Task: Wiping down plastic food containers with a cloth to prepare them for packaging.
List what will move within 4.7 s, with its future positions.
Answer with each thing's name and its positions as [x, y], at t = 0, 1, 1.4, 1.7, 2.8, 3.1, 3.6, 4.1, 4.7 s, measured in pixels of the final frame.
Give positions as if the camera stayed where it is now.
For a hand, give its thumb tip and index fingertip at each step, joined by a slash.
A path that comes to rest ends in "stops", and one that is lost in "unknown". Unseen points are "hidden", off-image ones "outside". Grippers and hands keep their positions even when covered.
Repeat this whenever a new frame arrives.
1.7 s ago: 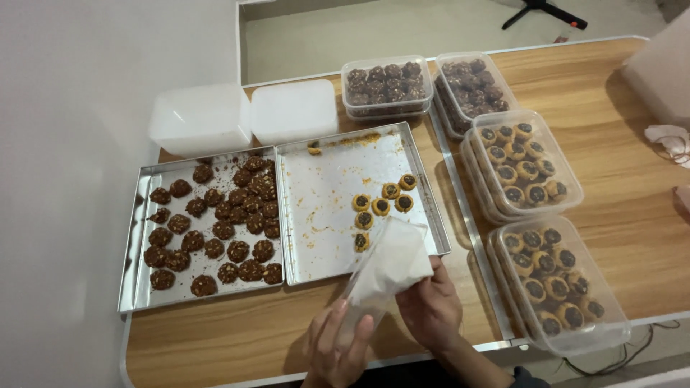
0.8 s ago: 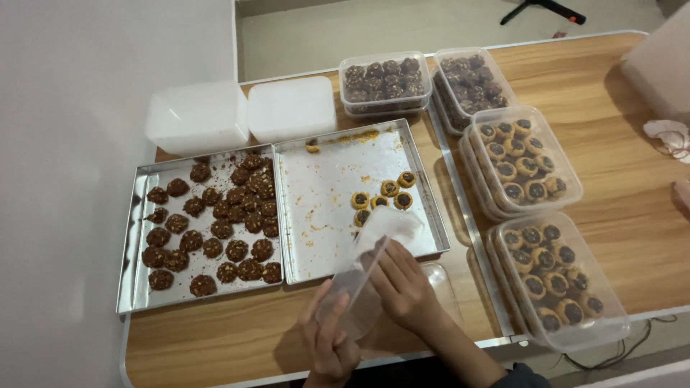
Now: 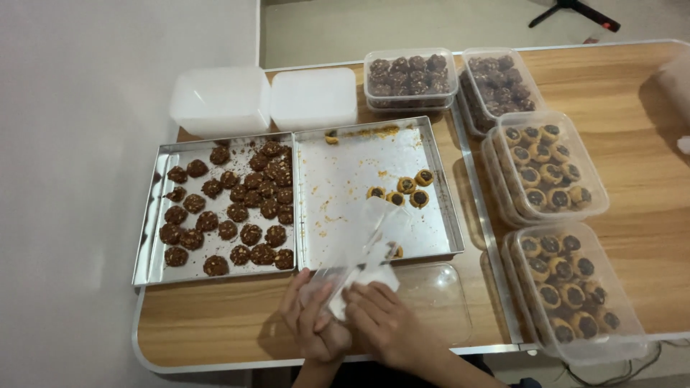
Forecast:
clear plastic container: [351, 267] [356, 266] [368, 260] [360, 260] [357, 257] [391, 262] [392, 303] [404, 309] [402, 311]
white wiping cloth: [364, 287] [450, 230] [352, 283] [354, 290] [351, 294] [386, 299] [415, 299] [425, 299] [430, 302]
left hand: [310, 316]/[324, 288] [303, 303]/[315, 271] [310, 312]/[320, 276] [301, 312]/[311, 283] [334, 327]/[338, 290] [372, 338]/[380, 288] [396, 374]/[391, 322] [413, 369]/[405, 326] [405, 381]/[406, 329]
right hand: [358, 323]/[347, 307] [463, 260]/[455, 248] [345, 335]/[328, 315] [356, 335]/[345, 322] [370, 318]/[351, 314] [408, 305]/[400, 297] [434, 298]/[433, 299] [443, 302]/[443, 302] [449, 301]/[439, 267]

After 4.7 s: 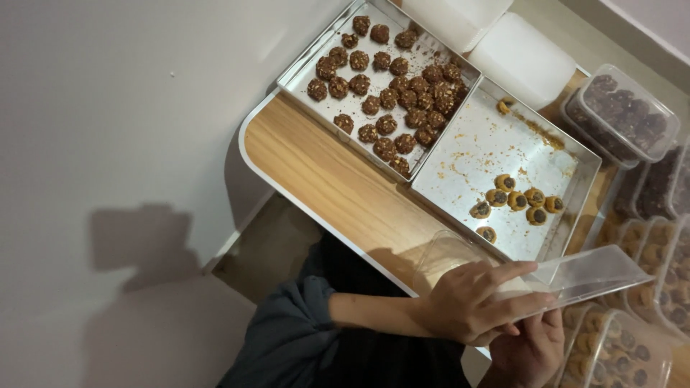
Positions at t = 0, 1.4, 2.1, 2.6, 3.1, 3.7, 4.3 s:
clear plastic container: [563, 283] [558, 256] [596, 257] [572, 241] [571, 239] [518, 252] [469, 257]
white wiping cloth: [509, 295] [475, 272] [497, 274] [496, 253] [491, 251] [539, 253] [541, 250]
left hand: [515, 333]/[548, 298] [488, 310]/[519, 279] [530, 302]/[562, 271] [507, 282]/[530, 260] [536, 275]/[551, 249] [500, 267]/[500, 277] [459, 246]/[472, 304]
right hand: [535, 307]/[541, 277] [481, 293]/[461, 278] [506, 301]/[500, 280] [506, 282]/[473, 273] [520, 257]/[495, 238] [535, 312]/[525, 261] [531, 276]/[515, 247]

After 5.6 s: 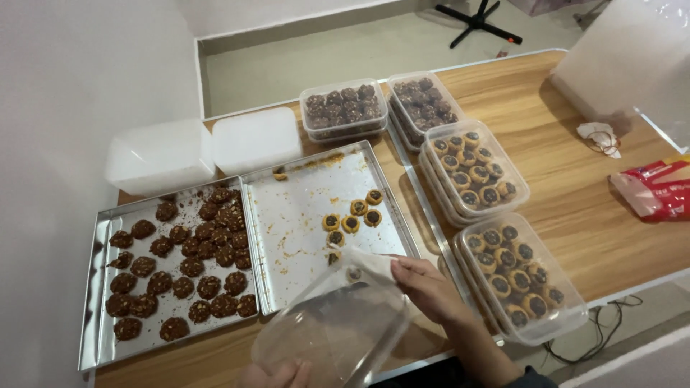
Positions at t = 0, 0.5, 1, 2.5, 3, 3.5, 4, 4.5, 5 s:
clear plastic container: hidden hidden [316, 311] [321, 291] [304, 304] [292, 315] outside [232, 380] [229, 373]
clear plastic lid: [386, 325] [386, 325] [386, 325] [386, 325] [386, 325] [386, 325] [386, 325] [386, 325] [372, 325]
white wiping cloth: [371, 266] [351, 339] [403, 237] [347, 287] [351, 276] [331, 340] [416, 297] [434, 295] [437, 305]
right hand: [390, 267]/[364, 261] [379, 329]/[360, 334] [395, 277]/[406, 246] [353, 310]/[327, 297] [354, 300]/[330, 289] [372, 337]/[352, 337] [434, 286]/[418, 279] [449, 296]/[446, 285] [448, 296]/[444, 303]

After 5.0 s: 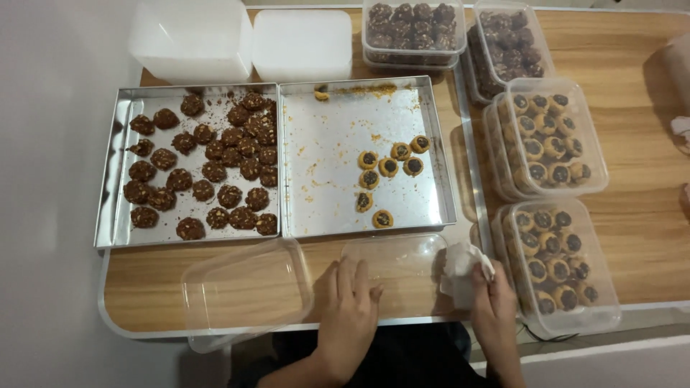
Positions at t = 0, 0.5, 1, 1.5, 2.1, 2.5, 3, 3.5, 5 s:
clear plastic lid: [396, 276] [405, 275] [412, 273] [405, 261] [398, 251] [379, 255] [383, 232] [397, 247] [425, 224]
white wiping cloth: [464, 272] [464, 276] [462, 254] [421, 253] [388, 265] [384, 263] [382, 275] [427, 229] [430, 237]
left hand: [380, 286]/[363, 266] [373, 277]/[347, 240] [384, 288]/[375, 266] [378, 284]/[367, 261] [359, 291]/[346, 269] [357, 287]/[339, 267] [357, 279]/[335, 262] [359, 284]/[346, 272] [448, 300]/[450, 295]
right hand: [479, 267]/[470, 272] [478, 276]/[471, 287] [462, 265]/[468, 243] [418, 268]/[417, 251] [378, 291]/[372, 273] [374, 285]/[372, 269] [382, 299]/[375, 287] [421, 260]/[416, 239] [450, 267]/[431, 245]

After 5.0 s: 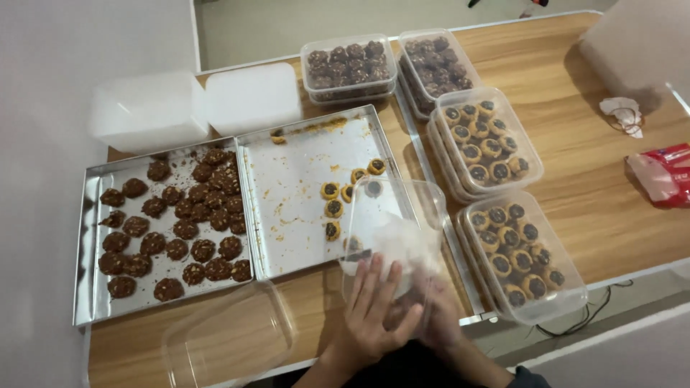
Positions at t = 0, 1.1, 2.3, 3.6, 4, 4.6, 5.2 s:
clear plastic lid: [392, 241] [408, 271] [404, 269] [321, 267] [375, 256] [360, 244] [347, 235]
white wiping cloth: [405, 252] [419, 262] [400, 265] [408, 300] [367, 249] [349, 270] [352, 277]
left hand: [416, 312]/[414, 306] [367, 286]/[352, 260] [367, 293]/[359, 284] [301, 296]/[293, 296] [351, 298]/[338, 266] [341, 294]/[334, 253] [335, 290]/[311, 256]
right hand: [430, 278]/[407, 259] [423, 277]/[428, 261] [465, 270]/[401, 251] [437, 270]/[401, 267] [373, 273]/[371, 234] [363, 295]/[333, 263] [354, 284]/[332, 265]

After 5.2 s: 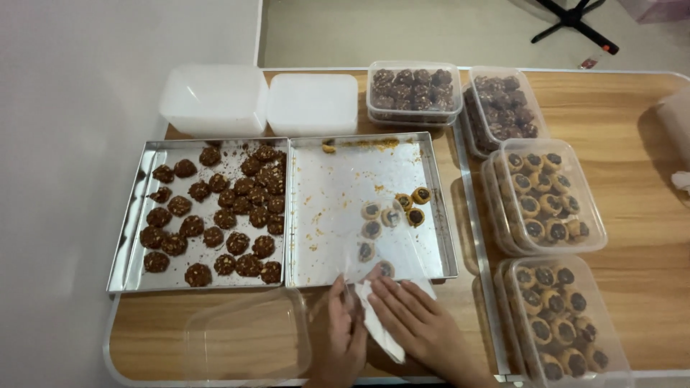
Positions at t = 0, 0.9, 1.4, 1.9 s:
clear plastic lid: [386, 264] [408, 312] [395, 297] [386, 273]
white wiping cloth: [388, 313] [474, 283] [398, 300] [380, 342]
left hand: [364, 318]/[345, 278] [371, 320]/[361, 313] [378, 331]/[363, 307] [361, 328]/[366, 330]
right hand: [388, 319]/[369, 294] [496, 286]/[477, 280] [404, 321]/[390, 291] [390, 361]/[377, 334]

